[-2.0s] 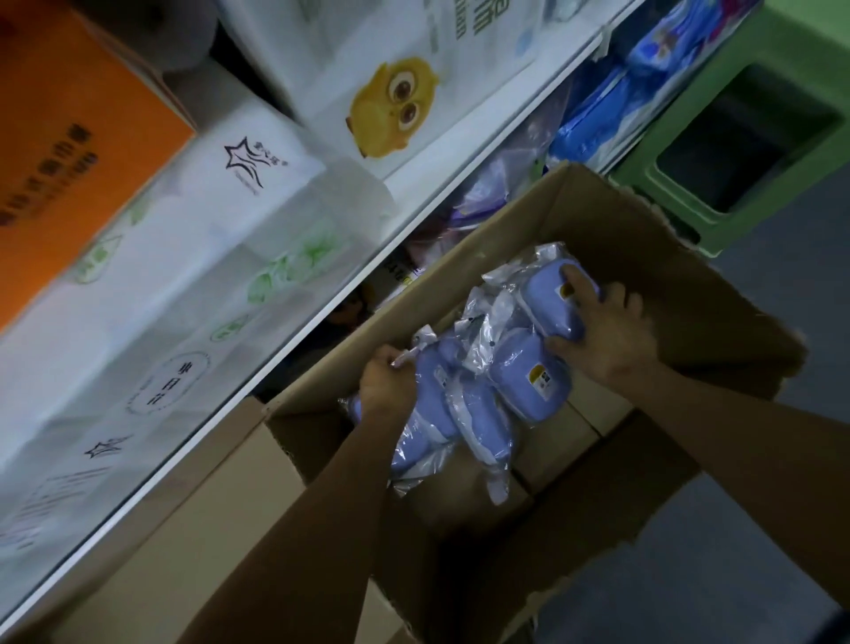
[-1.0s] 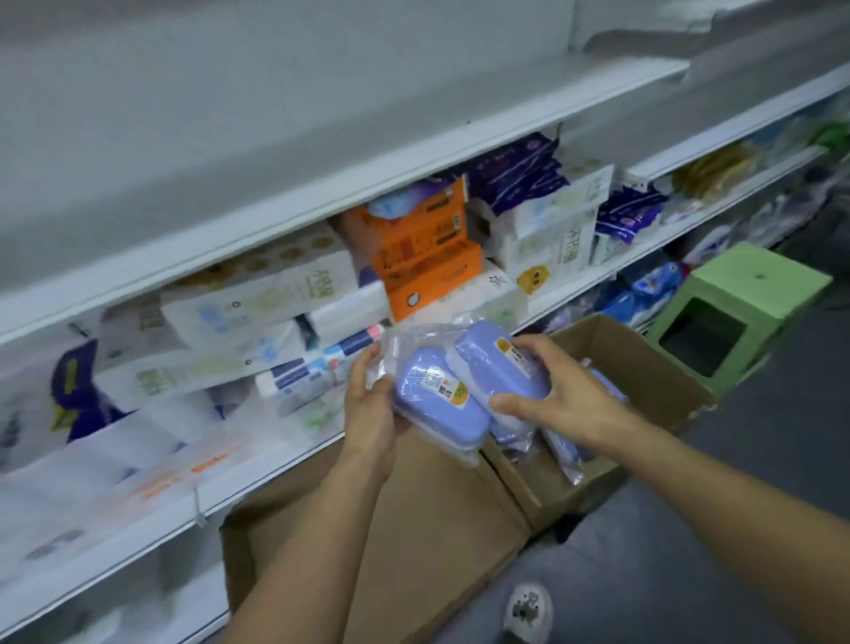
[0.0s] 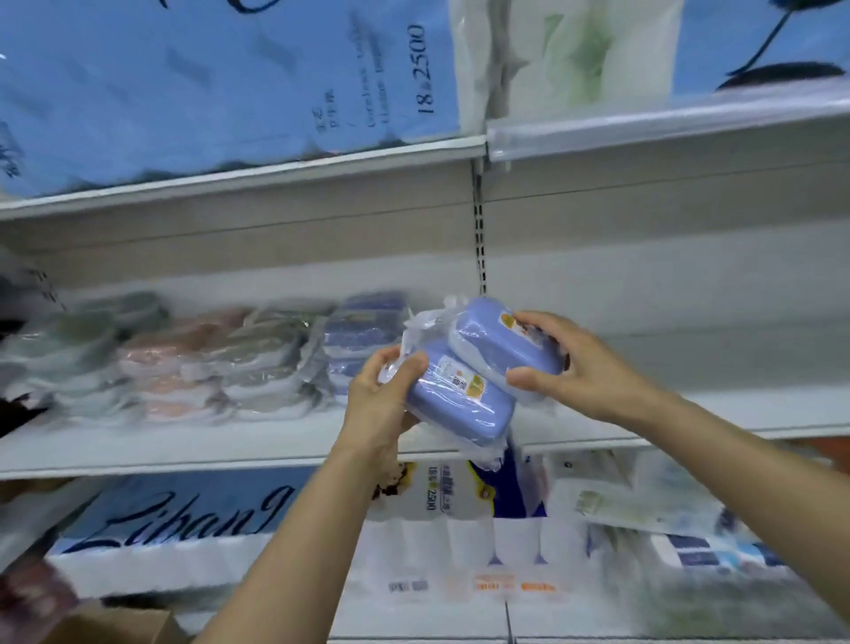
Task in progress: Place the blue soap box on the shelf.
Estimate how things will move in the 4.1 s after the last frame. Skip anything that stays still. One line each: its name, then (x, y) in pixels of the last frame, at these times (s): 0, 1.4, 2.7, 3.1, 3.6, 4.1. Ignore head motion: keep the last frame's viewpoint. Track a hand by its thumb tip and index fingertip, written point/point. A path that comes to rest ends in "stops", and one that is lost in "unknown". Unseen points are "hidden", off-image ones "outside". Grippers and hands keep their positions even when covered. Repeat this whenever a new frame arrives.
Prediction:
blue soap box in plastic wrap: (460, 394) (495, 346) (443, 371) stops
blue soap box in plastic wrap: (506, 345) (453, 342) stops
left hand: (426, 356)/(416, 349) (388, 318)/(368, 285) (754, 535)/(714, 455) outside outside outside
right hand: (508, 375)/(511, 317) (491, 373)/(487, 316) outside outside outside outside

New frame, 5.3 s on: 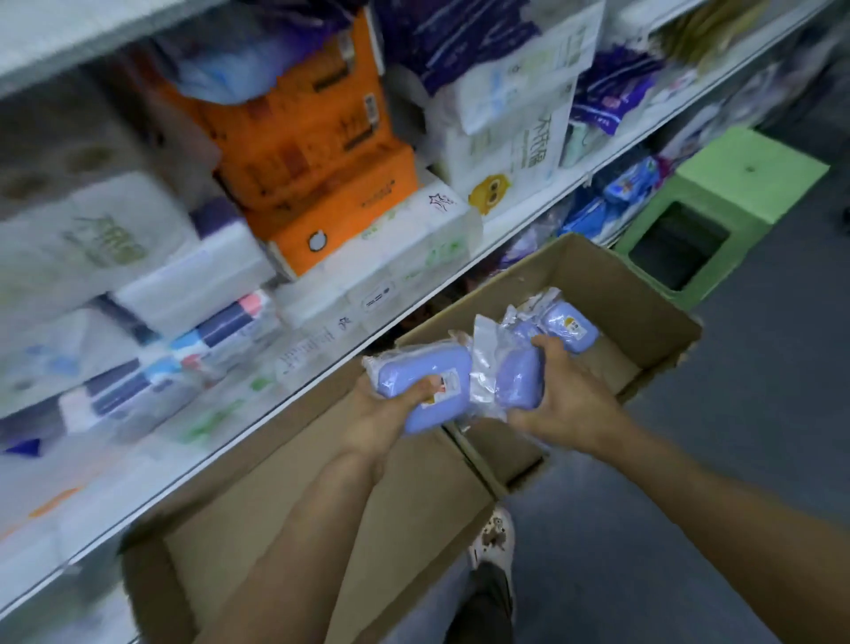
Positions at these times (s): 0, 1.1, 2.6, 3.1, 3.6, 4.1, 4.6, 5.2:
blue soap box in plastic wrap: (425, 384) hidden hidden hidden outside outside outside outside

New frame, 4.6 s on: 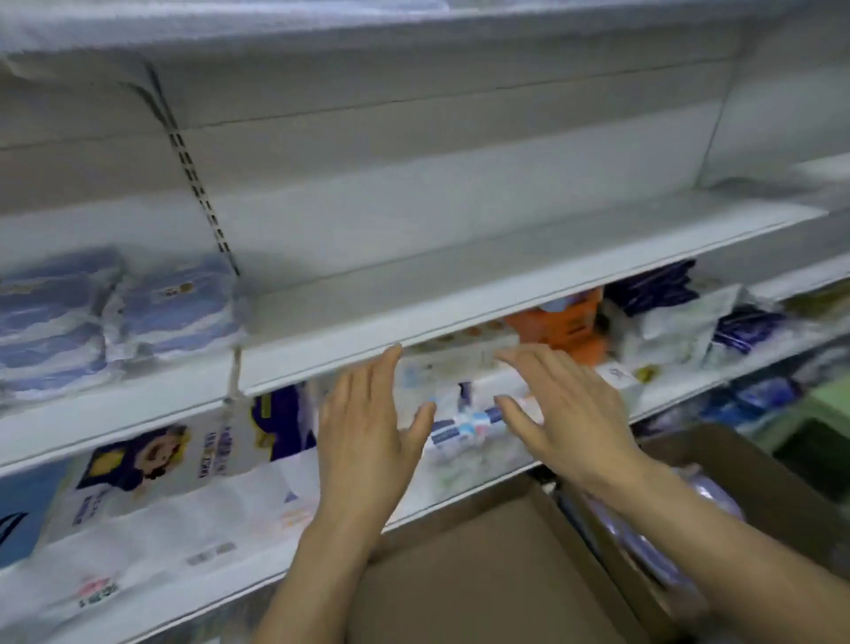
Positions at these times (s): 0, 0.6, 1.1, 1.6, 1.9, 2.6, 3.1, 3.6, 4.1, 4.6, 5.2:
blue soap box in plastic wrap: hidden (662, 558) (662, 558) (664, 555) (659, 556) (669, 488) outside (405, 553) (254, 433) (37, 316) outside
blue soap box in plastic wrap: hidden (721, 506) (721, 506) (715, 501) (708, 504) (704, 455) (608, 518) (490, 416) (327, 320) (168, 233) hidden
left hand: (429, 400)/(396, 350) (742, 520)/(718, 471) (689, 501)/(665, 503) (670, 548)/(647, 558) (667, 540)/(643, 551) (676, 471)/(656, 480) (565, 621)/(538, 621) (404, 526)/(372, 517) (246, 414)/(241, 413) (18, 286)/(34, 302) outside/(19, 229)
right hand: (500, 398)/(497, 358) outside (789, 519)/(784, 500) (723, 519)/(729, 481) (709, 521)/(722, 482) (734, 470)/(704, 433) (640, 570)/(609, 481) (512, 466)/(486, 388) (335, 351)/(334, 297) (171, 254)/(174, 215) outside/(13, 223)

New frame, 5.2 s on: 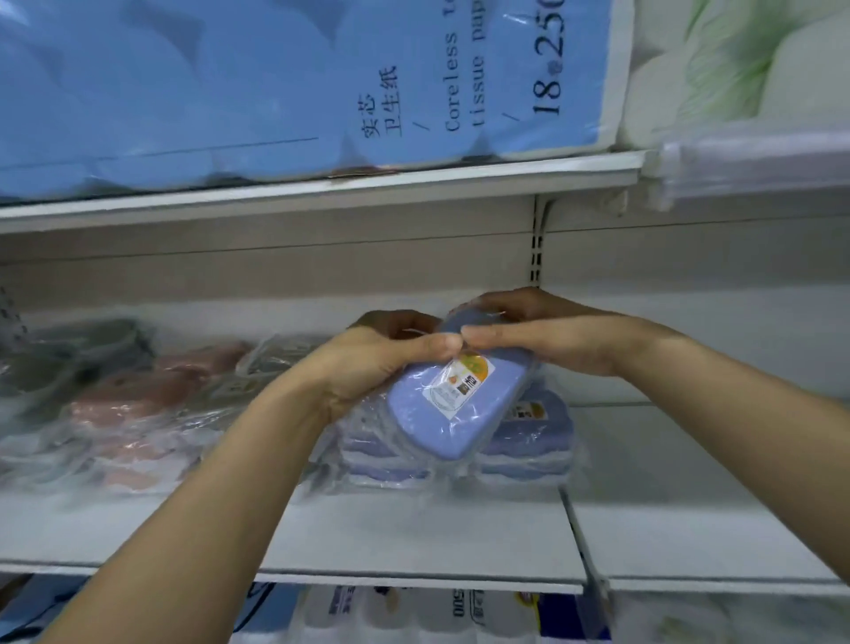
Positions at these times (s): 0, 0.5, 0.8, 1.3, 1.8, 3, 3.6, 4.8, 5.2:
blue soap box in plastic wrap: (458, 388) (544, 343) (516, 380) (517, 391) stops
left hand: (458, 343)/(453, 340) (405, 316)/(403, 307) (522, 426)/(486, 352) (473, 469)/(469, 398) (643, 501)/(605, 409) outside outside outside outside
right hand: (459, 335)/(450, 333) (569, 304)/(551, 324) (535, 338)/(542, 370) (532, 351)/(558, 363) (709, 478)/(697, 417) unknown

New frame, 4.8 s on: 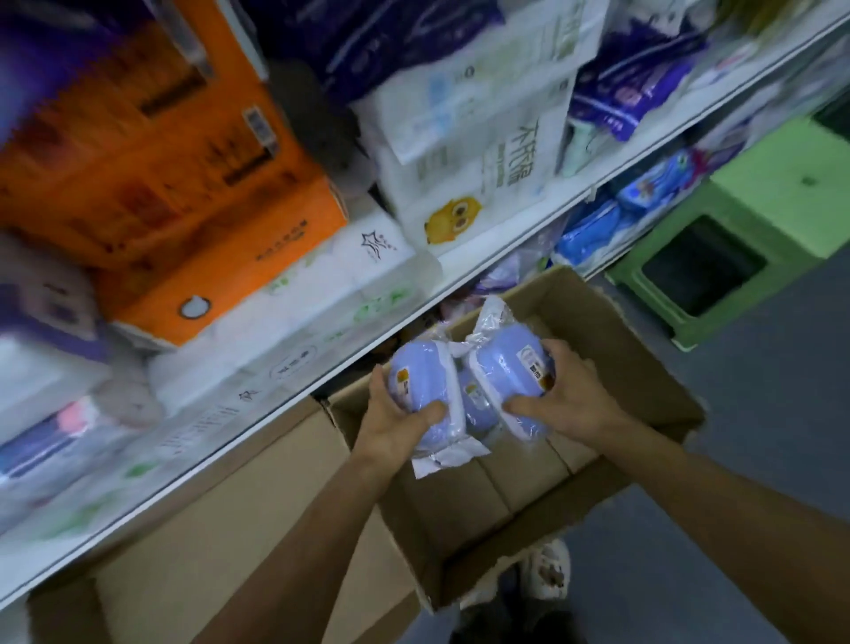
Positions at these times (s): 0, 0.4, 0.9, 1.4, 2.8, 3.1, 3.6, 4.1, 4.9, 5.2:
blue soap box in plastic wrap: (425, 393) (338, 410) hidden hidden hidden hidden hidden hidden hidden hidden
blue soap box in plastic wrap: (513, 374) (492, 399) hidden hidden hidden hidden hidden hidden hidden hidden
left hand: (444, 403)/(386, 365) (357, 449)/(293, 374) unknown
right hand: (502, 406)/(531, 356) (477, 467)/(513, 351) unknown

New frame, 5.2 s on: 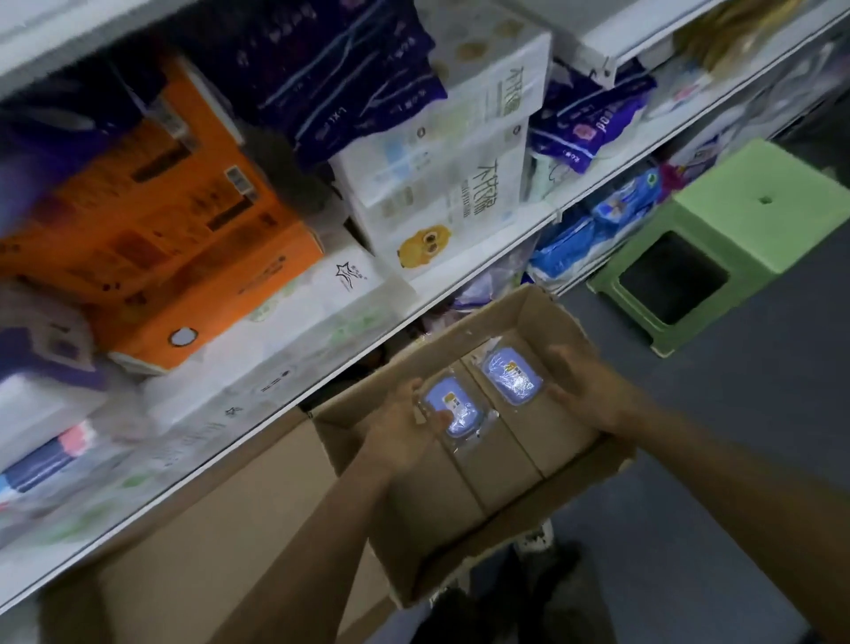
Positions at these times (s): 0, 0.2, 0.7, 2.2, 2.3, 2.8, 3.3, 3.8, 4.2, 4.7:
blue soap box in plastic wrap: (452, 406) (452, 406) (459, 408) outside outside hidden hidden hidden hidden hidden
blue soap box in plastic wrap: (511, 374) (511, 374) (501, 369) outside outside hidden hidden hidden hidden hidden
left hand: (453, 413)/(425, 377) (457, 402)/(434, 384) (447, 413)/(458, 405) outside outside unknown
right hand: (547, 388)/(549, 350) (526, 380)/(528, 351) (491, 388)/(517, 343) outside unknown

